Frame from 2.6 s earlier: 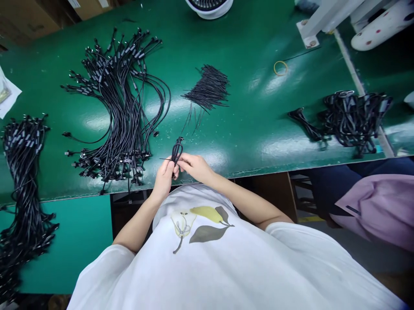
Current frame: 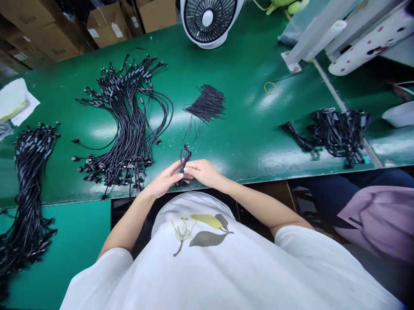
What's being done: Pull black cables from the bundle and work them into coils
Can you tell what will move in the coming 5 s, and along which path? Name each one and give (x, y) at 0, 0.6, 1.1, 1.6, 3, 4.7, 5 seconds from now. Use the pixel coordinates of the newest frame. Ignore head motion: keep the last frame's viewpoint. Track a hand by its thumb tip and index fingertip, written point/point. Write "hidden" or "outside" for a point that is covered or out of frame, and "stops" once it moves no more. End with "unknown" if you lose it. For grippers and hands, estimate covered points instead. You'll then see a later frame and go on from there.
black cable: (184, 164) (184, 171) (189, 162) (247, 135) hidden hidden hidden
black cable: hidden hidden hidden hidden hidden outside (95, 189)
left hand: (183, 172)/(187, 161) (185, 164)/(185, 167) (182, 155)/(187, 166) (161, 160)/(155, 150) (108, 148)/(115, 148) (31, 206)/(50, 201) (19, 238)/(37, 235)
right hand: (184, 168)/(191, 176) (187, 169)/(193, 167) (192, 169)/(193, 156) (252, 139)/(251, 137) (128, 141)/(117, 138) outside/(25, 64) (127, 118)/(129, 122)

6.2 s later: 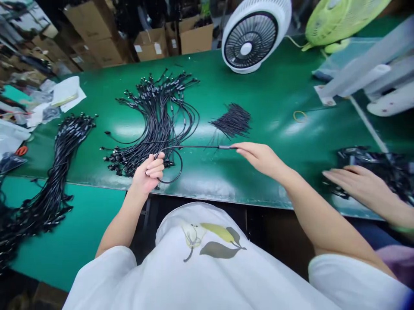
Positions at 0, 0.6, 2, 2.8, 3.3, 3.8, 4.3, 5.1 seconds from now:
black cable: (181, 148) (174, 142) (194, 163) (204, 173) (204, 176) (207, 172) (191, 159) (203, 160)
left hand: (154, 155)/(158, 156) (168, 150)/(170, 155) (196, 167)/(191, 178) (204, 175)/(207, 185) (205, 174)/(203, 185) (206, 176)/(202, 184) (194, 163)/(194, 168) (200, 168)/(201, 172)
right hand: (237, 152)/(228, 149) (220, 173)/(221, 176) (206, 149)/(199, 156) (210, 139)/(200, 155) (205, 146)/(203, 156) (212, 149)/(209, 157) (237, 141)/(237, 141) (200, 176)/(195, 173)

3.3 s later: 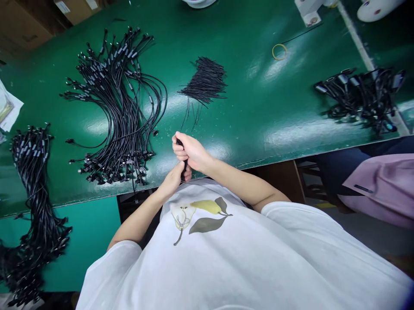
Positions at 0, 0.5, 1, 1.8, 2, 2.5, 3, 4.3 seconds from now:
black cable: (183, 162) (186, 156) (165, 147) (179, 144) (181, 149) (178, 143) (177, 144) (174, 151)
left hand: (184, 160)/(186, 170) (185, 162)/(185, 169) (169, 151)/(173, 155) (179, 153)/(182, 155) (180, 153)/(177, 161) (176, 150)/(178, 156) (180, 157)/(184, 159) (175, 154)/(166, 137)
right hand: (174, 129)/(175, 141) (184, 129)/(184, 139) (213, 107)/(213, 106) (180, 163)/(175, 160) (182, 160)/(176, 160) (181, 151)/(180, 157) (180, 147)/(183, 154) (179, 155)/(182, 153)

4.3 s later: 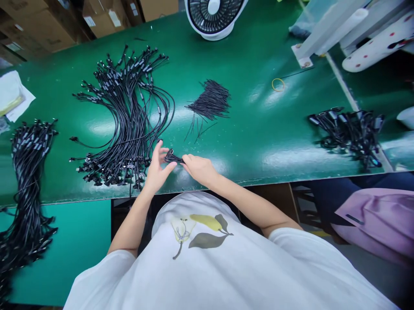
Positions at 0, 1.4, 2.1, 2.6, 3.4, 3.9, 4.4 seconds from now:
black cable: hidden hidden (135, 106) (178, 91) (175, 156) (156, 148) (165, 164)
left hand: (178, 163)/(171, 146) (129, 144)/(129, 141) (96, 171)/(102, 170) (123, 147)/(127, 149) (166, 173)/(175, 169) (128, 160)/(138, 162) (154, 159)/(160, 162)
right hand: (181, 164)/(184, 163) (242, 130)/(239, 128) (143, 55)/(161, 48) unknown

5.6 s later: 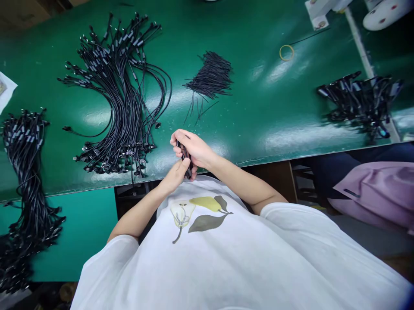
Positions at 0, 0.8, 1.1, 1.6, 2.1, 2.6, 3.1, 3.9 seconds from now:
black cable: (185, 157) (190, 151) (188, 153) (190, 146) (199, 152) (180, 133) (176, 136) (176, 138)
left hand: (189, 156)/(195, 171) (195, 165)/(196, 160) (191, 162)/(192, 155) (196, 162)/(196, 162) (201, 152)/(203, 159) (183, 133)/(184, 143) (180, 134)/(181, 145) (180, 141)/(179, 151)
right hand: (173, 130)/(175, 140) (175, 118)/(179, 132) (176, 115)/(179, 131) (184, 117)/(184, 125) (197, 112)/(196, 127) (185, 149)/(183, 116) (178, 167)/(175, 130) (210, 108)/(208, 106)

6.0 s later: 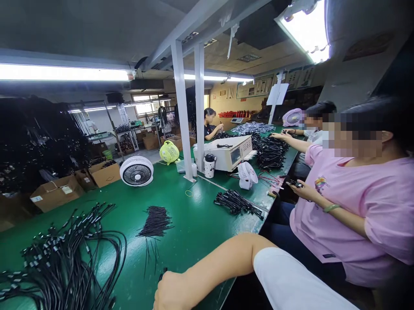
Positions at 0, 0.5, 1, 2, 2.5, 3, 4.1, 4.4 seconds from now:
black cable: (162, 276) (152, 276) (151, 287) (141, 305) (160, 271) (174, 247) (192, 246) (192, 246)
right hand: outside (151, 288)/(155, 289) (154, 296)/(159, 297) outside unknown

